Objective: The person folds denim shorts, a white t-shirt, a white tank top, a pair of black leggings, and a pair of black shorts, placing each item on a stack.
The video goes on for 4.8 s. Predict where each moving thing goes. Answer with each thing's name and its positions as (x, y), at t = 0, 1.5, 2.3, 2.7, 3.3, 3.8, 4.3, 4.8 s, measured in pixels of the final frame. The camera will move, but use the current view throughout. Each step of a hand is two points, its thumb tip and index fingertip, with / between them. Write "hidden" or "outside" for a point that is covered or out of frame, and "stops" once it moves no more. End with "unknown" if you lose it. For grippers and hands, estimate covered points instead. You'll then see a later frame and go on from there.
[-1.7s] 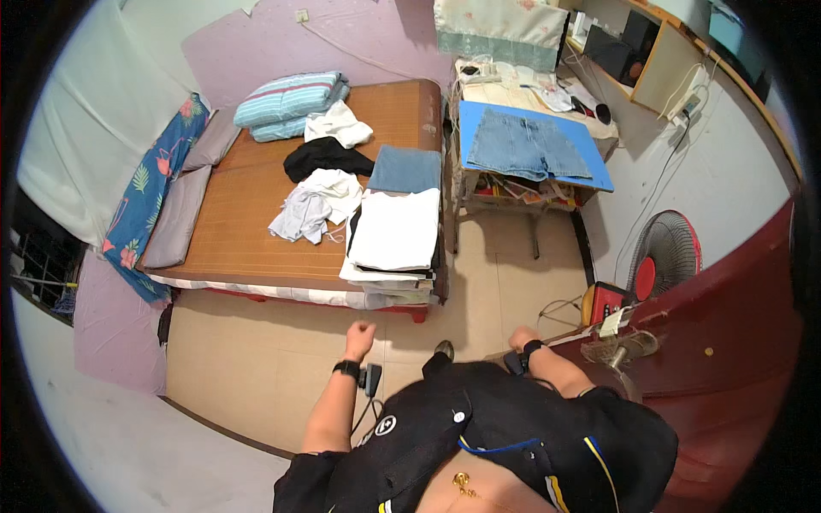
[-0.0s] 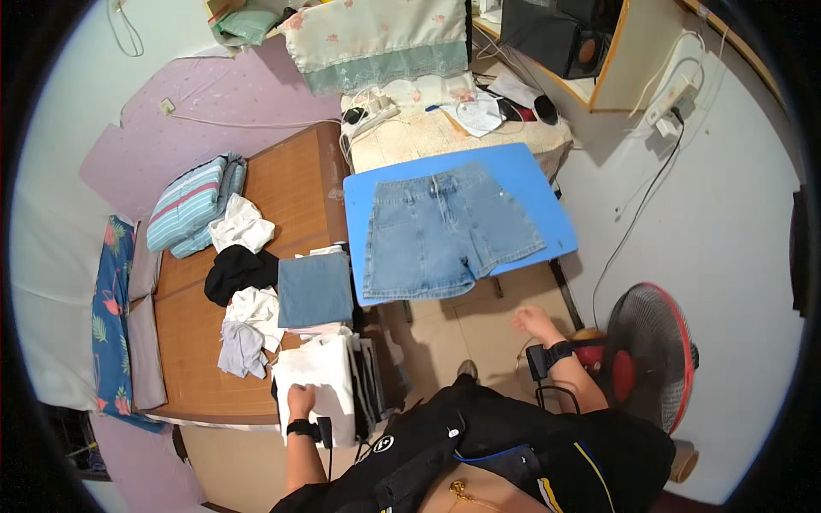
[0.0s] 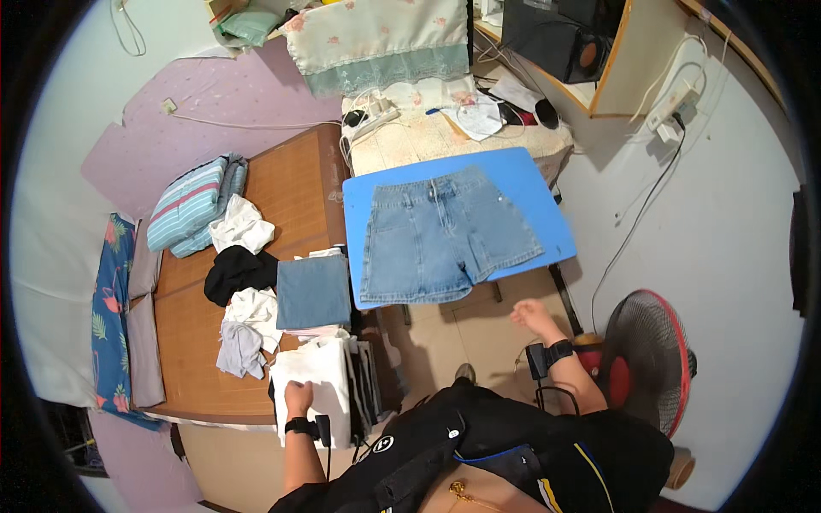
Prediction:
blue denim shorts: (444, 235) (444, 235) (438, 220) (426, 215) (422, 226) (407, 145) (387, 172) (444, 224)
left hand: (310, 384)/(304, 390) (368, 246)/(354, 247) (387, 194)/(379, 203) (412, 177)/(406, 188) (420, 188)/(407, 194) (394, 132)/(388, 126) (367, 148)/(364, 143) (416, 177)/(411, 172)
right hand: (516, 311)/(512, 313) (519, 211)/(525, 209) (461, 175)/(472, 182) (423, 180)/(433, 184) (417, 205)/(415, 193) (445, 136)/(450, 106) (425, 166)/(414, 145) (487, 205)/(481, 206)

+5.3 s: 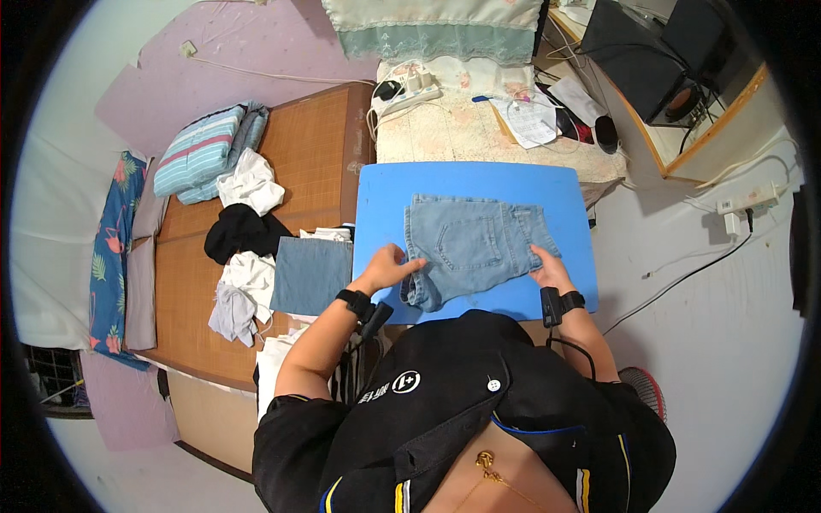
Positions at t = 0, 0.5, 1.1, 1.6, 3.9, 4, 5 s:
blue denim shorts: (472, 246) (463, 245) (454, 245) (454, 248) (477, 231) (478, 231) (481, 237)
left hand: (422, 265)/(398, 254) (426, 297)/(415, 267) (423, 296)/(408, 272) (420, 292)/(408, 286) (413, 288)/(403, 279) (410, 286)/(401, 279) (444, 280)/(442, 243)
right hand: (532, 246)/(530, 244) (463, 216)/(464, 202) (442, 199)/(443, 191) (444, 194)/(447, 189) (471, 263)/(473, 241) (471, 263)/(473, 241) (514, 261)/(523, 243)

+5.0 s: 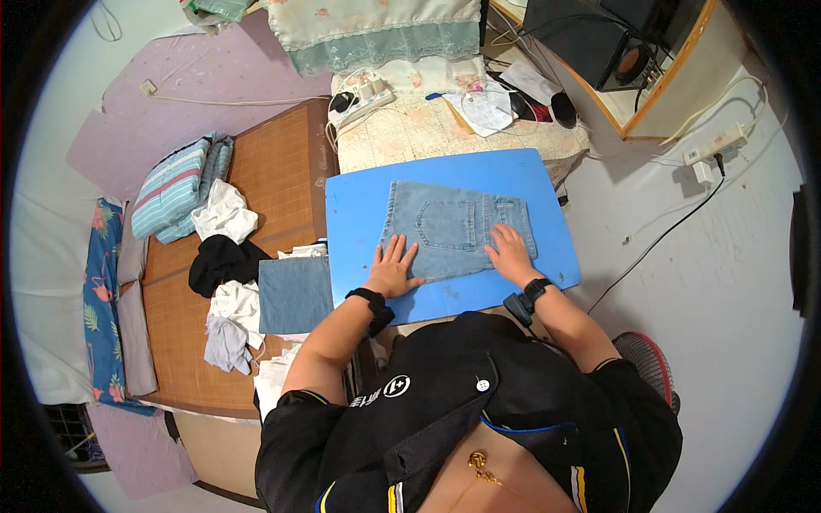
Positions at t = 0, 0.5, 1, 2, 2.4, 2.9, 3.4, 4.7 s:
blue denim shorts: (452, 231) (446, 233) (423, 227) (408, 241) (406, 242) (415, 244) (339, 281) (292, 303)
left hand: (422, 279)/(414, 243) (471, 294)/(470, 253) (438, 291)/(438, 267) (389, 248)/(387, 262) (380, 254)/(375, 262) (401, 254)/(379, 262) (338, 299)/(322, 306) (319, 321)/(313, 312)
right hand: (488, 249)/(494, 231) (511, 250)/(517, 256) (475, 266)/(475, 270) (446, 231)/(461, 229) (444, 229)/(459, 226) (450, 234)/(467, 226) (376, 255)/(377, 243) (315, 303)/(314, 294)

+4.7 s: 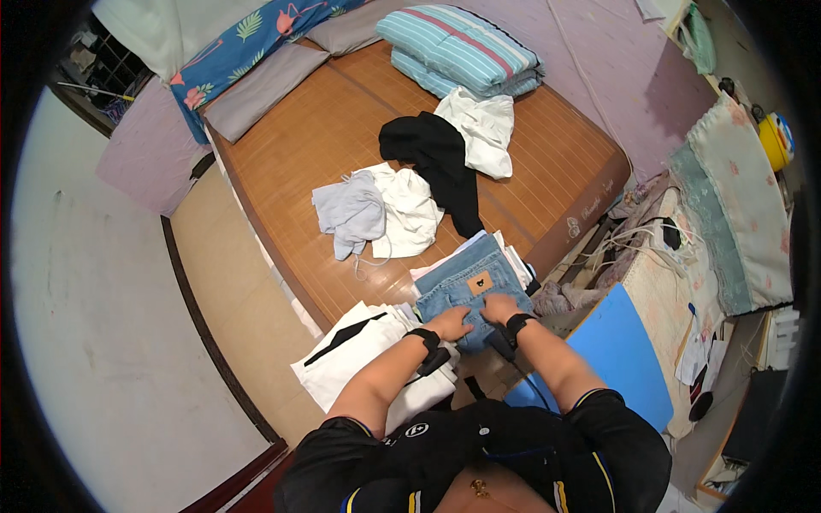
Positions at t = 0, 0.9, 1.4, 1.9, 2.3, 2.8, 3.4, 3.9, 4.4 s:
white trousers: (405, 212) (403, 208) (404, 195) (581, 154) (756, 380) (720, 431) (641, 498) hidden outside
left hand: (469, 331)/(468, 311) (415, 307)/(408, 289) (417, 249)/(373, 218) (523, 143)/(525, 97) unknown
right hand: (480, 309)/(484, 298) (420, 246)/(418, 240) (418, 155)/(405, 144) (731, 160)/(732, 86) unknown

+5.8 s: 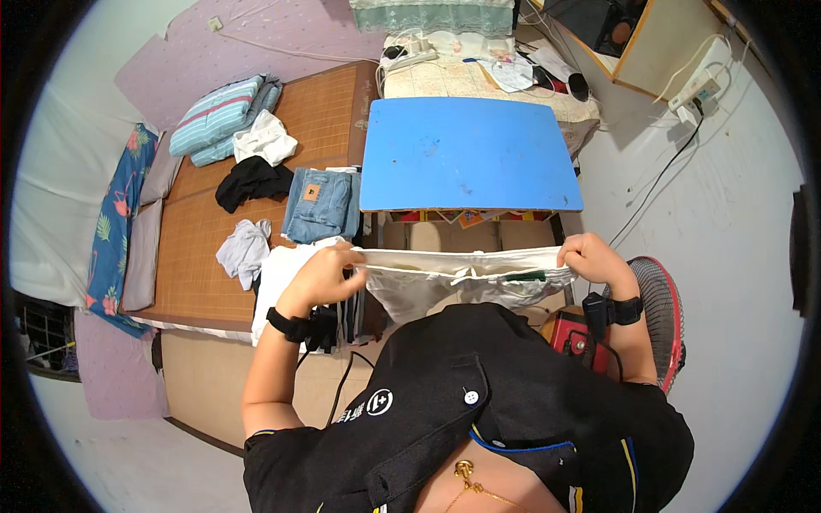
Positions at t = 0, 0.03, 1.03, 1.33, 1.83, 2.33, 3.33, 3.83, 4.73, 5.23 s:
white trousers: (462, 280) (462, 280) (435, 247) (432, 222) (434, 216) (440, 241) (418, 261) (424, 236) (379, 222) (374, 217)
left hand: (358, 270)/(365, 264) (361, 274)/(365, 267) (333, 217)/(332, 228) (373, 212)/(375, 227) (444, 250)/(426, 231) (416, 252)/(412, 236) (376, 253)/(373, 237) (373, 209)/(367, 204) (325, 179)/(317, 175) (310, 171)/(298, 160)
right hand: (569, 256)/(562, 262) (568, 257)/(561, 263) (537, 220)/(545, 232) (500, 200)/(494, 211) (441, 230)/(441, 239) (474, 218)/(467, 215) (453, 248)/(457, 241) (476, 202)/(478, 195) (433, 203)/(432, 188) (418, 205)/(408, 183)

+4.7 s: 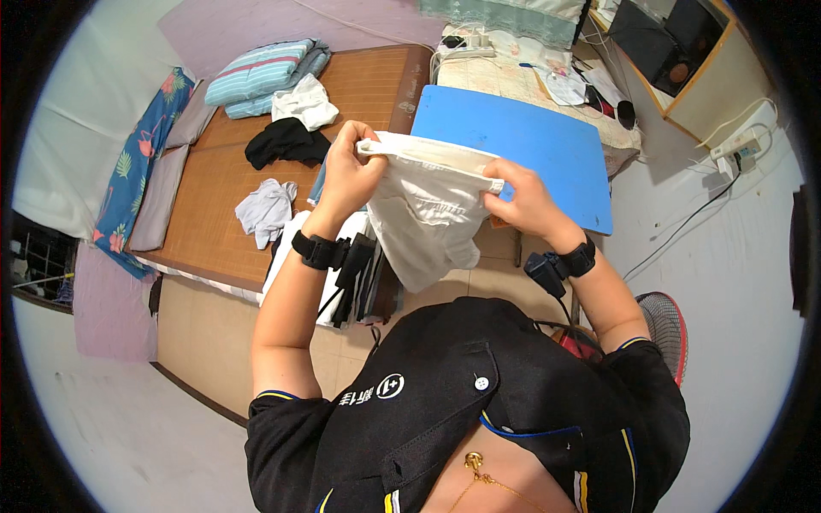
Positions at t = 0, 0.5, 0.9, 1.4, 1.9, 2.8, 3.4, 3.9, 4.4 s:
white trousers: (427, 205) (424, 199) (422, 194) (432, 168) (401, 156) (366, 103) (489, 24) (507, 162) (506, 166)
left hand: (381, 150)/(374, 145) (368, 139)/(358, 125) (360, 129)/(357, 104) (431, 261)/(413, 241) (401, 232)/(390, 227) (363, 171)/(357, 173) (423, 77)/(419, 78) (459, 173)/(459, 168) (431, 177)/(431, 155)
right hand: (484, 198)/(485, 182) (471, 197)/(464, 172) (466, 174)/(460, 154) (456, 106)/(453, 105) (428, 75)/(426, 83) (374, 8)/(387, 19) outside (598, 197)/(599, 197) (605, 205)/(607, 208)

